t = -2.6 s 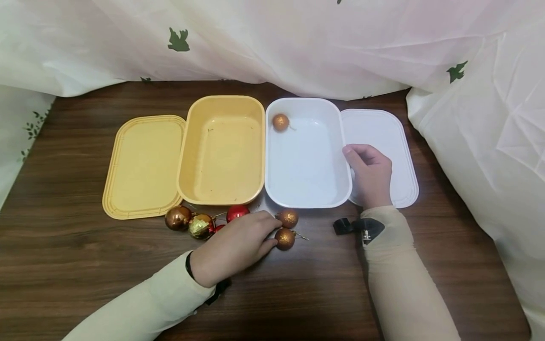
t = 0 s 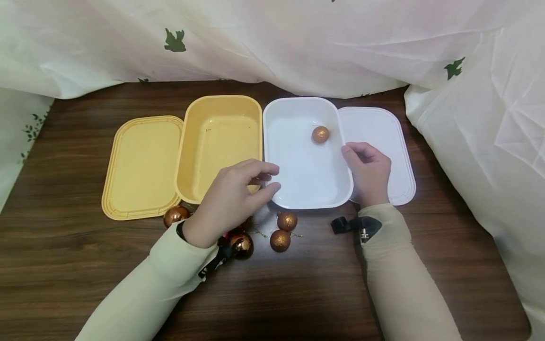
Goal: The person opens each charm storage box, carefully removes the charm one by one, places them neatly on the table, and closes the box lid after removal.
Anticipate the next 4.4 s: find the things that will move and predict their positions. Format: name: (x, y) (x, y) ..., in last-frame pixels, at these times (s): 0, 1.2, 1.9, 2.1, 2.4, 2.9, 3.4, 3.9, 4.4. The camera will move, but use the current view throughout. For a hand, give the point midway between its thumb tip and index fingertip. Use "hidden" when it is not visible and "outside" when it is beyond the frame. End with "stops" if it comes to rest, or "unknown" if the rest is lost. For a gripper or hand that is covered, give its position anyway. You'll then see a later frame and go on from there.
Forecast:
left hand: (283, 181) (325, 122) (330, 110) (328, 113) (328, 118) (328, 126) (332, 138) (331, 134) (330, 121)

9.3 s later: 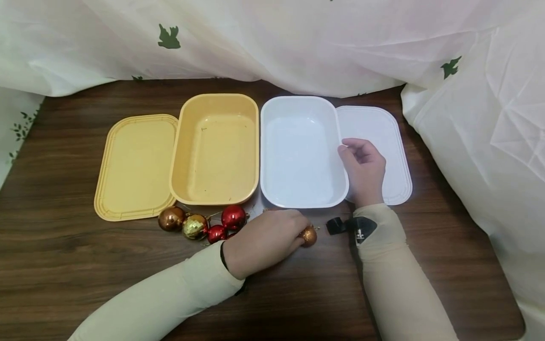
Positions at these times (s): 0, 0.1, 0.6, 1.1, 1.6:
left hand: (310, 237) (310, 238) (308, 235) (259, 213) (195, 188)

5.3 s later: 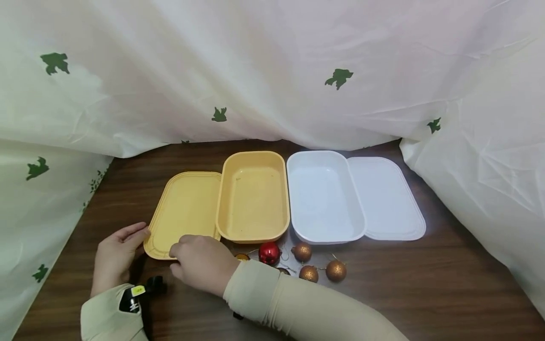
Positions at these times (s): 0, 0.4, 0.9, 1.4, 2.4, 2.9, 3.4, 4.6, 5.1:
yellow box lid: (186, 213) (186, 209) (191, 193) (199, 190) (207, 194) (212, 185) (222, 180) (250, 190) (251, 192)
left hand: (149, 228) (149, 225) (158, 215) (175, 215) (184, 210) (196, 213) (197, 210) (217, 213) (221, 212)
right hand: (177, 266) (167, 254) (155, 235) (168, 216) (205, 208) (227, 200) (250, 192) (289, 196) (287, 197)

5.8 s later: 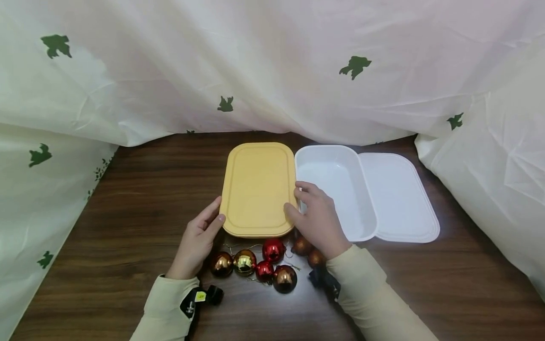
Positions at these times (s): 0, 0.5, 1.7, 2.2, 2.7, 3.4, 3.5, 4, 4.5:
left hand: (226, 205) (224, 205) (247, 193) (271, 194) (293, 191) (323, 194) (328, 195) (362, 203) (391, 220)
right hand: (293, 198) (294, 198) (332, 195) (348, 196) (363, 197) (381, 204) (385, 205) (408, 206) (424, 210)

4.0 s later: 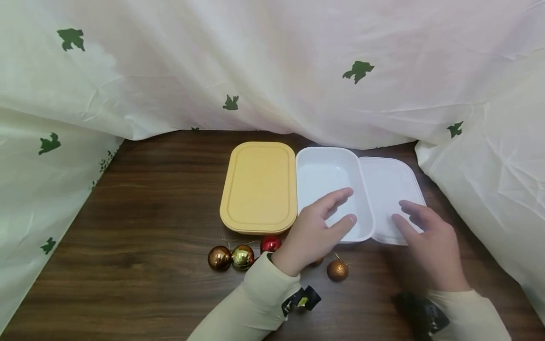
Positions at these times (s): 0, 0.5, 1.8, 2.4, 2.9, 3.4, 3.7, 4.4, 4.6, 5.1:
white box lid: (394, 198) (394, 198) (394, 198) (396, 198) (396, 197) (397, 192) (401, 189) (416, 189) (423, 190) (434, 185)
left hand: (360, 203) (388, 220) (408, 253) (405, 253) (402, 252) (400, 249) (399, 247) (406, 248) (412, 248) (420, 220)
right hand: (405, 209) (422, 214) (436, 221) (441, 224) (441, 223) (442, 224) (433, 226) (442, 228) (447, 229) (441, 235)

